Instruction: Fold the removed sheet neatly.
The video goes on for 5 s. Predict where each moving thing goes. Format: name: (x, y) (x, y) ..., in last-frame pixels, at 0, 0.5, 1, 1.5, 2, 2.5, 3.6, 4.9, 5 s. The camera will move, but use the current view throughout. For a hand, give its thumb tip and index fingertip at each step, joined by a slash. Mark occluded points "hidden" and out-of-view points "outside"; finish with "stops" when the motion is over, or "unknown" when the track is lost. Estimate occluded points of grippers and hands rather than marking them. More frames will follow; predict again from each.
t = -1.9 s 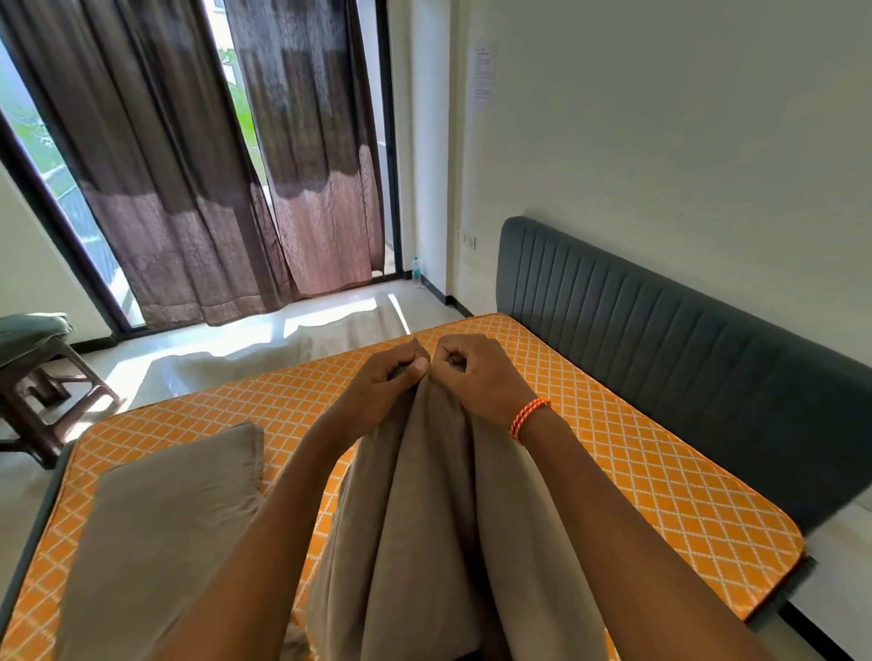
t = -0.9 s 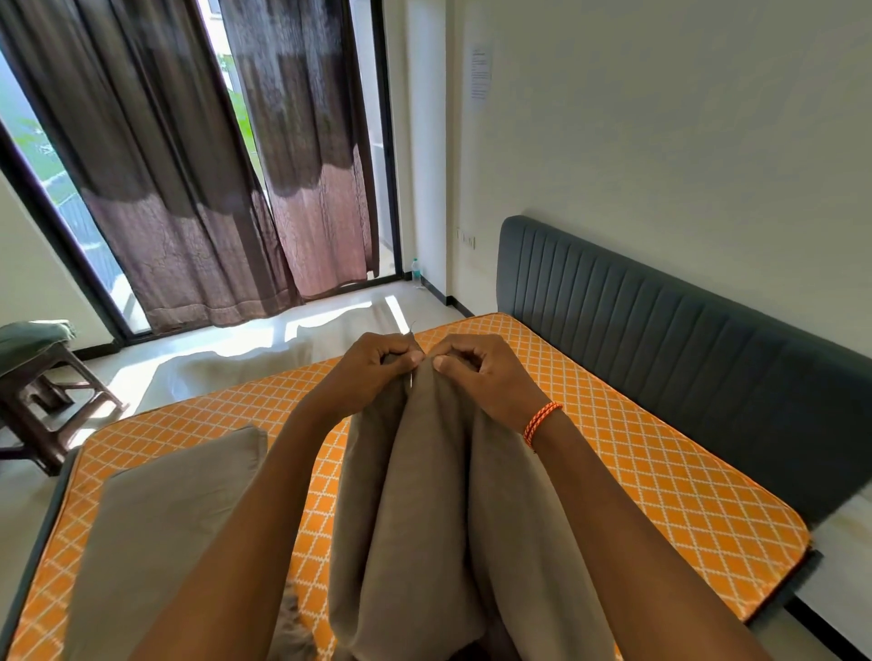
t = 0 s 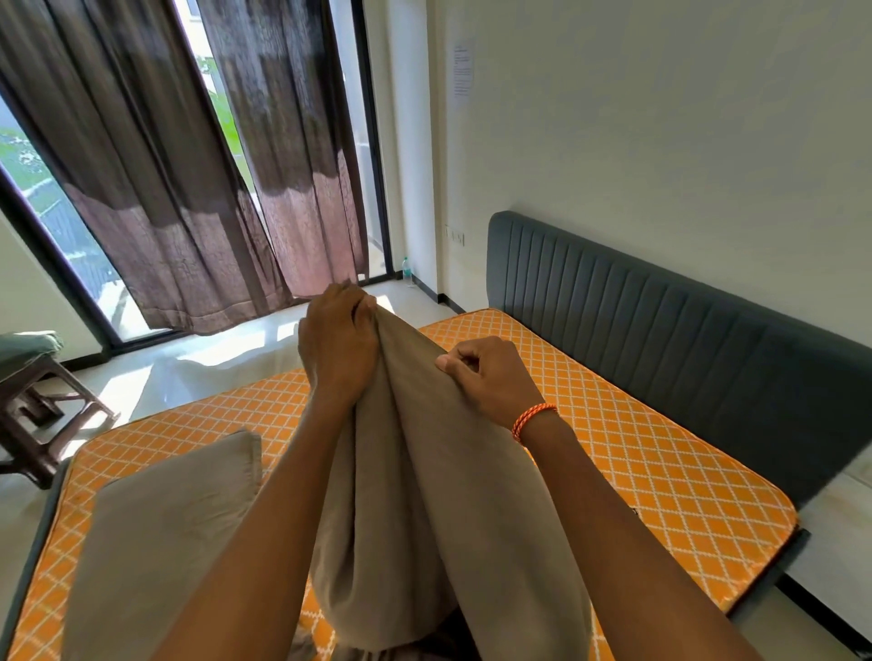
grey-brown bed sheet: (436, 497) (428, 478) (422, 458) (410, 459) (395, 459) (422, 513) (428, 534) (447, 529) (442, 525)
left hand: (358, 304)/(368, 313) (318, 266)/(327, 273) (303, 234)/(309, 249) (265, 237)/(269, 246) (222, 293)/(230, 303) (401, 347)/(408, 367) (416, 368)/(425, 374) (416, 353)/(420, 368) (405, 340)/(410, 351)
right hand: (439, 355)/(441, 374) (468, 371)/(477, 391) (482, 357)/(490, 380) (492, 341)/(509, 369) (454, 322)/(463, 342) (404, 357)/(423, 371) (421, 363)/(442, 383) (436, 357)/(444, 381) (441, 361)/(447, 384)

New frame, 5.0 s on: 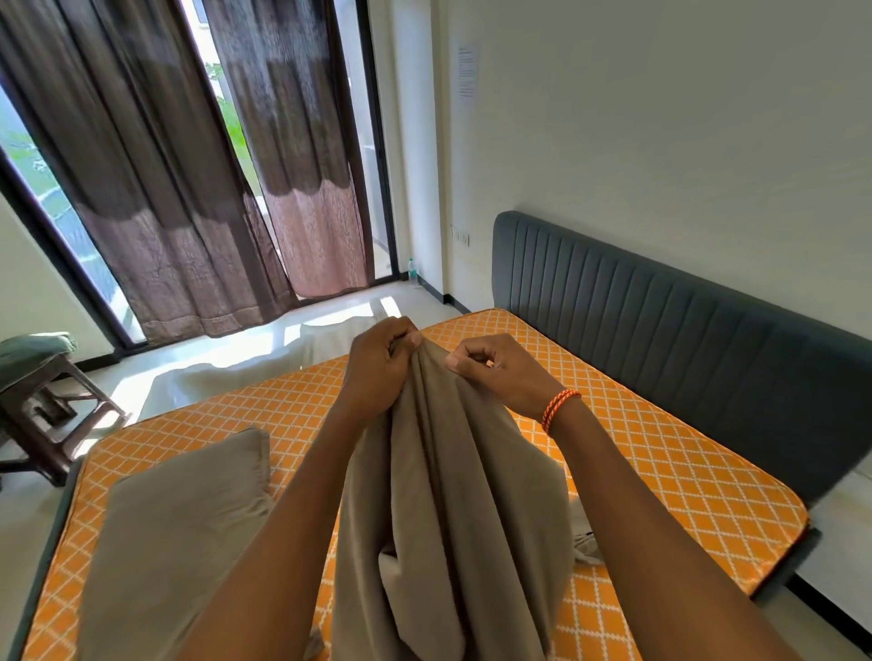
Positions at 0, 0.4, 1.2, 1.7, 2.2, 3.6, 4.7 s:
grey-brown bed sheet: (450, 515) (448, 489) (403, 440) (396, 448) (420, 465) (452, 559) (435, 518)
left hand: (412, 335)/(417, 346) (382, 276)/(387, 290) (285, 161)/(285, 183) (230, 246)/(233, 261) (258, 322)/(264, 324) (435, 387)/(439, 408) (384, 351)/(386, 360)
right hand: (448, 354)/(454, 377) (471, 348)/(471, 371) (504, 345)/(517, 376) (496, 302)/(499, 327) (478, 291)/(475, 306) (452, 382)/(450, 397) (472, 374)/(509, 399)

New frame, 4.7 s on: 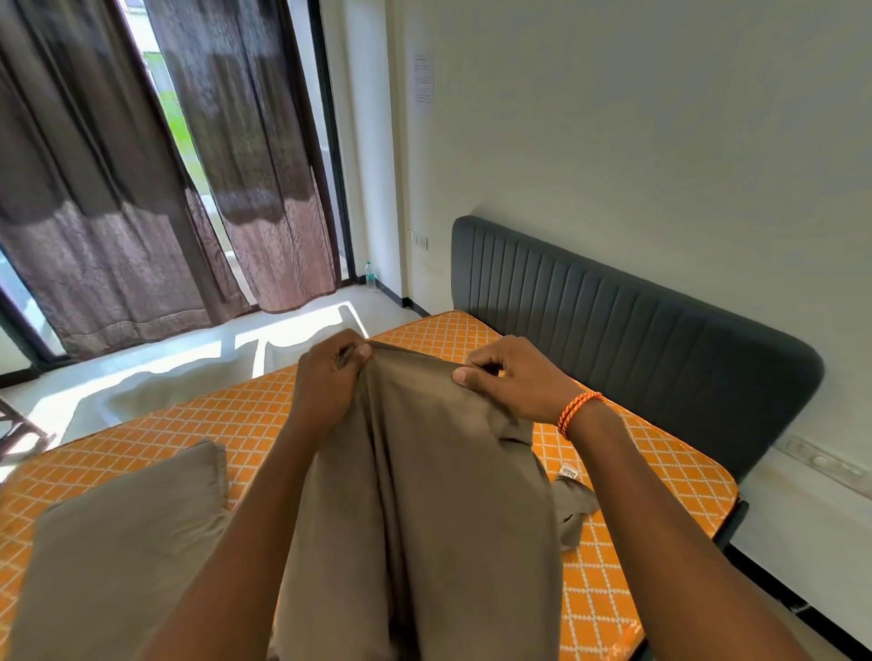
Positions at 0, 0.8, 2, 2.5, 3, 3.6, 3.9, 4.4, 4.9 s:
grey-brown bed sheet: (422, 511) (414, 483) (452, 567) (472, 561) (463, 526) (465, 525) (457, 525) (453, 562) (447, 578)
left hand: (363, 349)/(366, 358) (299, 329)/(312, 337) (362, 439)/(358, 442) (422, 475)/(415, 478) (443, 477)/(431, 480) (440, 471)/(447, 473) (438, 488)/(441, 490) (441, 561)/(449, 554) (448, 592)/(450, 584)
right hand: (455, 367)/(490, 391) (496, 343)/(517, 349) (557, 385)/(557, 385) (488, 406)/(489, 404) (444, 467)/(439, 457) (448, 487)/(442, 475) (455, 498)/(443, 501) (449, 551)/(464, 567) (468, 537)/(458, 512)

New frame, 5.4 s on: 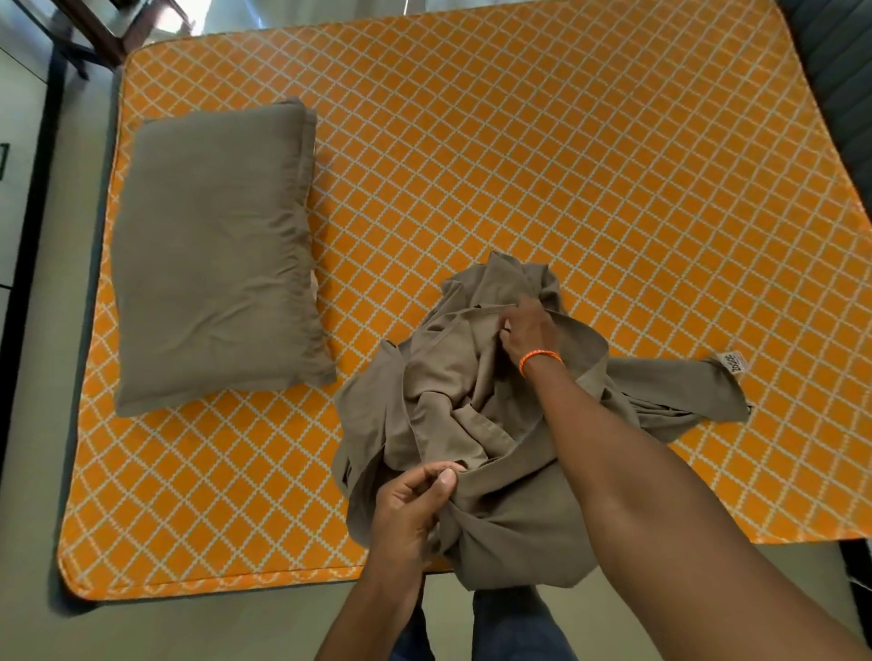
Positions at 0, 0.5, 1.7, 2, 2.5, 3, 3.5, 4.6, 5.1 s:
grey-brown bed sheet: (477, 429) (464, 417) (444, 364) (407, 316) (461, 292) (545, 89) hidden outside outside
left hand: (454, 478)/(463, 475) (414, 467)/(427, 465) (173, 188)/(176, 171) outside outside unknown
right hand: (507, 332)/(503, 330) (477, 311)/(471, 306) (782, 37)/outside outside outside unknown

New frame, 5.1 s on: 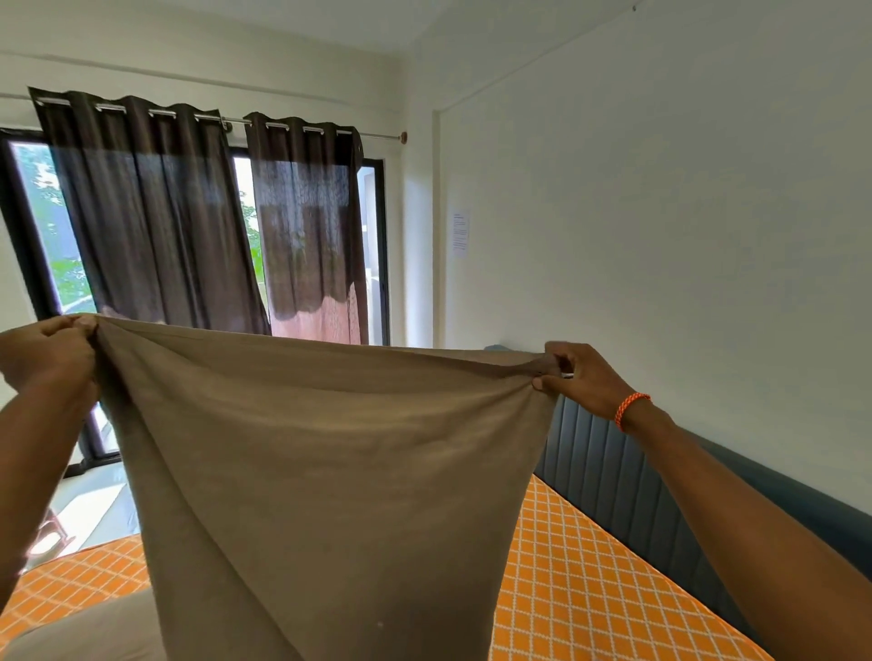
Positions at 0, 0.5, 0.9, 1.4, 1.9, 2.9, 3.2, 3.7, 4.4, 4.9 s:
grey-brown bed sheet: (327, 491) (333, 484) (357, 471) (383, 462) (366, 480) (355, 655) outside outside outside (362, 646)
right hand: (535, 380)/(545, 376) (534, 365)/(516, 360) (566, 351)/(547, 356) (611, 357)/(593, 368) (580, 412)/(585, 416) outside outside (357, 657)/(357, 646) outside outside/(420, 659)

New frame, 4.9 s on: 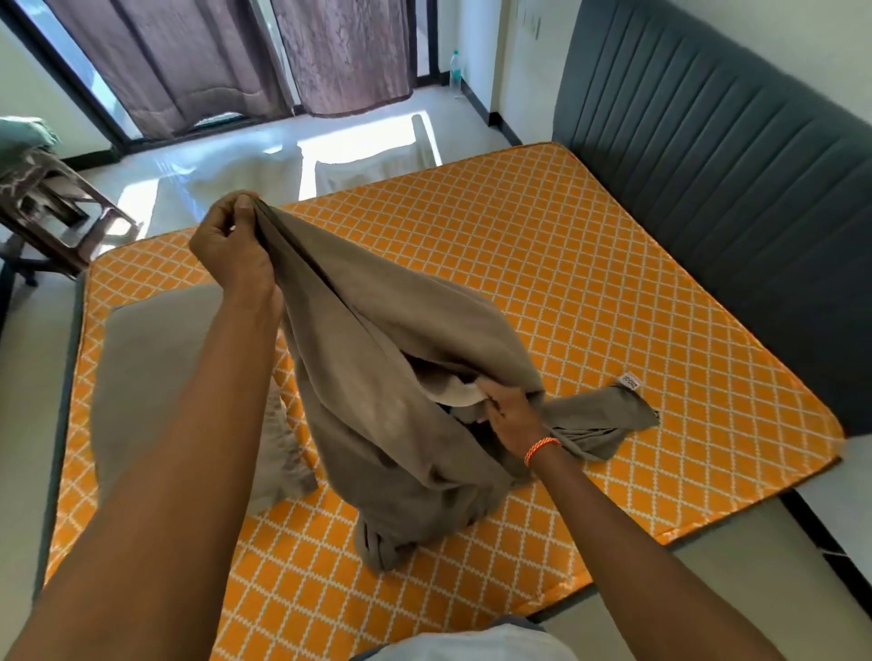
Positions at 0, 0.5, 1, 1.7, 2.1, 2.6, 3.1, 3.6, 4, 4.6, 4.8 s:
grey-brown bed sheet: (409, 382) (418, 390) (420, 391) (425, 394) (426, 394) (429, 400) (426, 402) (423, 402) (427, 393) (441, 281) (464, 213)
left hand: (247, 202)/(256, 197) (262, 203)/(273, 198) (261, 235)/(271, 233) (283, 248)/(292, 246) (281, 250)/(289, 247) (292, 258)/(304, 253) (289, 265)/(297, 260) (263, 262)/(271, 258) (209, 201)/(213, 195) outside outside
right hand: (485, 398)/(469, 384) (511, 462)/(494, 442) (515, 478)/(494, 446) (518, 498)/(511, 461) (517, 493)/(514, 488) (515, 477)/(510, 468) (517, 477)/(509, 469) (544, 447)/(544, 448) (645, 344)/(646, 345) (853, 206)/(838, 205) outside

